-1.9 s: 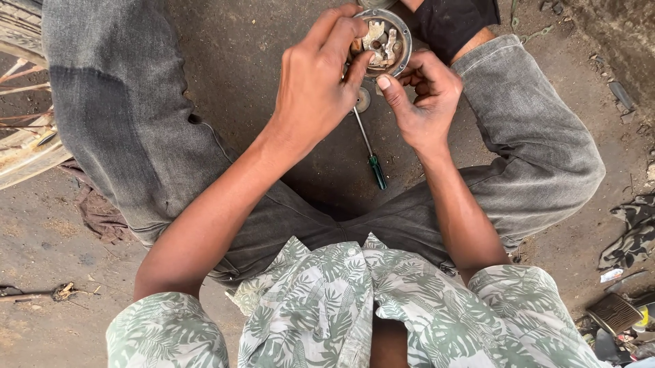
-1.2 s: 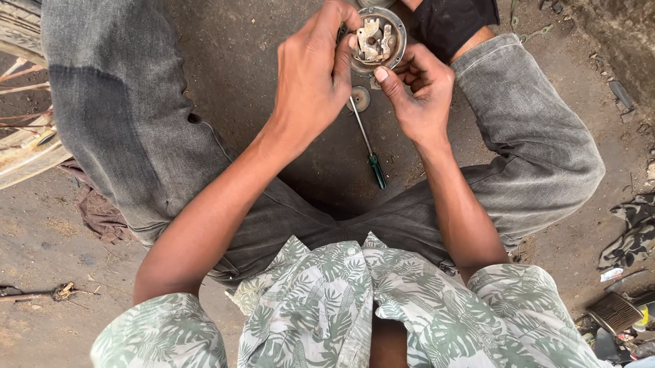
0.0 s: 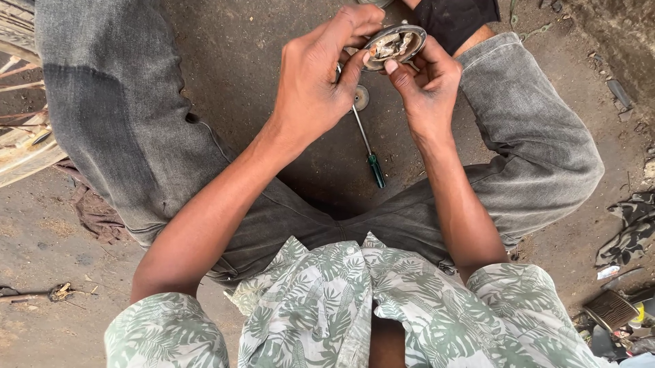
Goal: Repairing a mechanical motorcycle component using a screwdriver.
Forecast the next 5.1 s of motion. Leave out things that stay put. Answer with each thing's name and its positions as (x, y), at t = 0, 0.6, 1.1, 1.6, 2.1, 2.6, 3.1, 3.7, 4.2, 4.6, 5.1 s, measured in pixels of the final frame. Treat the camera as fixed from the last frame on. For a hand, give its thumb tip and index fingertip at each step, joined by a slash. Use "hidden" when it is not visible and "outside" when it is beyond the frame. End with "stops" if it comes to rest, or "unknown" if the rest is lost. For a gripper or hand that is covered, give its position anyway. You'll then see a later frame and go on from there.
round metal horn housing: (393, 47) (331, 45) (308, 25) (282, 4) outside (295, 4) (308, 2) (308, 4) (306, 7) outside outside
green-handled screwdriver: (364, 136) (364, 136) (359, 132) (356, 80) (358, 95) (363, 86) (356, 83) (349, 84) (345, 85) (352, 72) (350, 86)
left hand: (370, 52)/(379, 10) outside/(340, 9) unknown
right hand: (385, 62)/(390, 50) (378, 48)/(379, 32) (354, 125)/(364, 114) (354, 85)/(356, 85) (356, 110)/(341, 92) (367, 102)/(362, 72) (360, 100)/(357, 72) (353, 100)/(352, 77) (347, 98)/(346, 71) (357, 88)/(356, 63) (351, 100)/(348, 74)

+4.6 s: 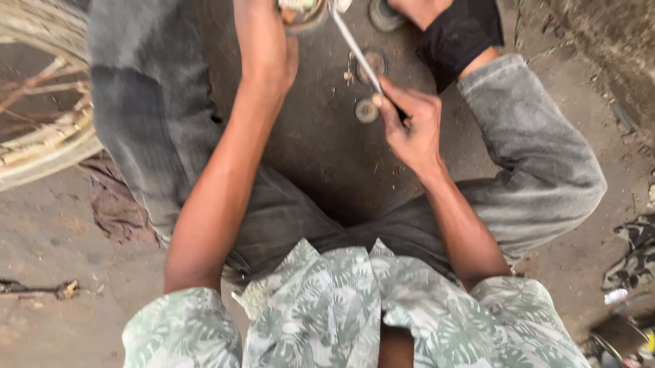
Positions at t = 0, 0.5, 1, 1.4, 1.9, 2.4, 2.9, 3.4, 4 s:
round metal horn housing: (302, 9) (321, 12) (334, 24) (345, 30) (346, 53) (347, 55) (324, 24) (336, 33) (361, 57)
green-handled screwdriver: (376, 84) (373, 97) (383, 94) (422, 108) (438, 100) (434, 103) (364, 77) (341, 151) (341, 151)
left hand: outside outside outside/(363, 10) (344, 0)/(367, 12) (360, 11)/(376, 45) (356, 10)/(378, 38) outside/(337, 4) outside/(336, 4) (344, 11)/(371, 28)
right hand: (376, 100)/(377, 76) (370, 111)/(369, 86) (383, 104)/(380, 83) (400, 100)/(395, 74) (408, 95)/(401, 74) (401, 94)/(399, 82) (358, 85)/(356, 89) (338, 97)/(347, 98) (337, 96)/(347, 82)

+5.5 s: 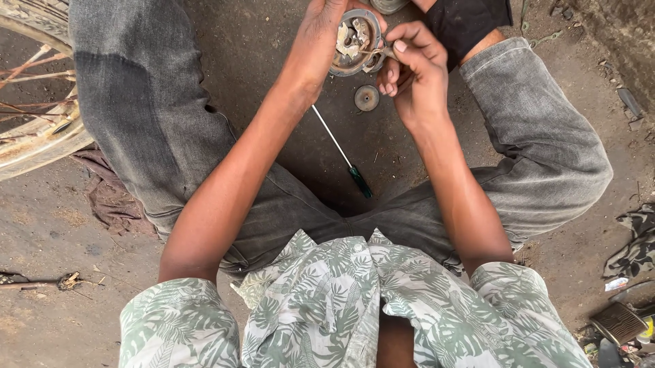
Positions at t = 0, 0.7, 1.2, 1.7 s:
round metal horn housing: (353, 42) (349, 37) (347, 36) (368, 56)
small contact piece with wire: (381, 52) (376, 50) (386, 62) (396, 74)
left hand: outside/(369, 17) outside outside/(368, 10) (362, 13)/(378, 11)
right hand: (399, 44)/(393, 40) (376, 56)/(377, 49) (392, 46)/outside (350, 73)/(380, 13)

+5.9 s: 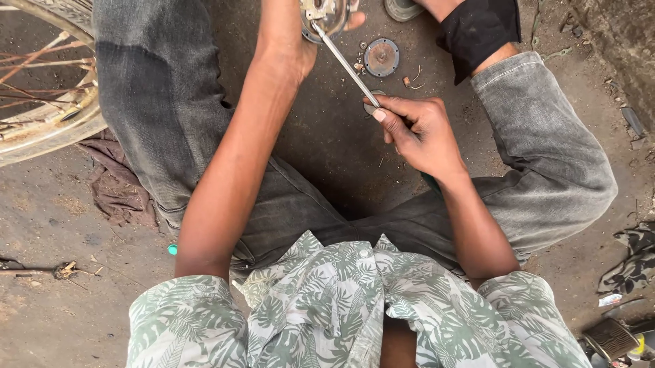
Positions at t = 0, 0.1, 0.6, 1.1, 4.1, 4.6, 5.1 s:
green-handled screwdriver: (378, 105) (379, 103) (392, 92) (379, 94) (384, 79) (370, 81) (349, 98)
right hand: (375, 113)/(366, 98) (379, 110)/(370, 96) (388, 97)/(391, 99) (378, 104)/(374, 108) (441, 128)/(419, 111) (423, 134)/(409, 111) (376, 152)/(372, 123)

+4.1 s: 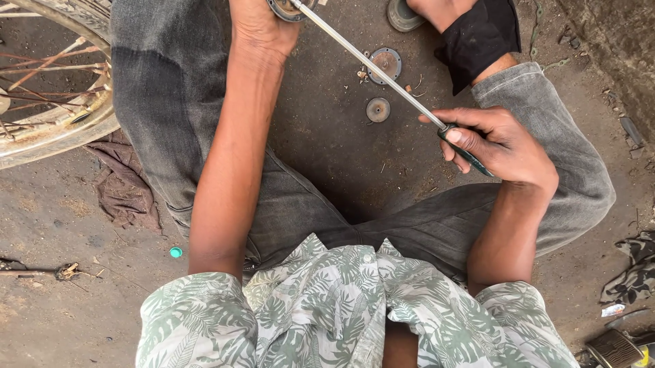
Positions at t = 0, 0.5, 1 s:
green-handled screwdriver: (392, 85) (378, 87) (357, 103)
right hand: (446, 134)/(425, 118) (428, 140)/(416, 117) (382, 156)/(378, 128)

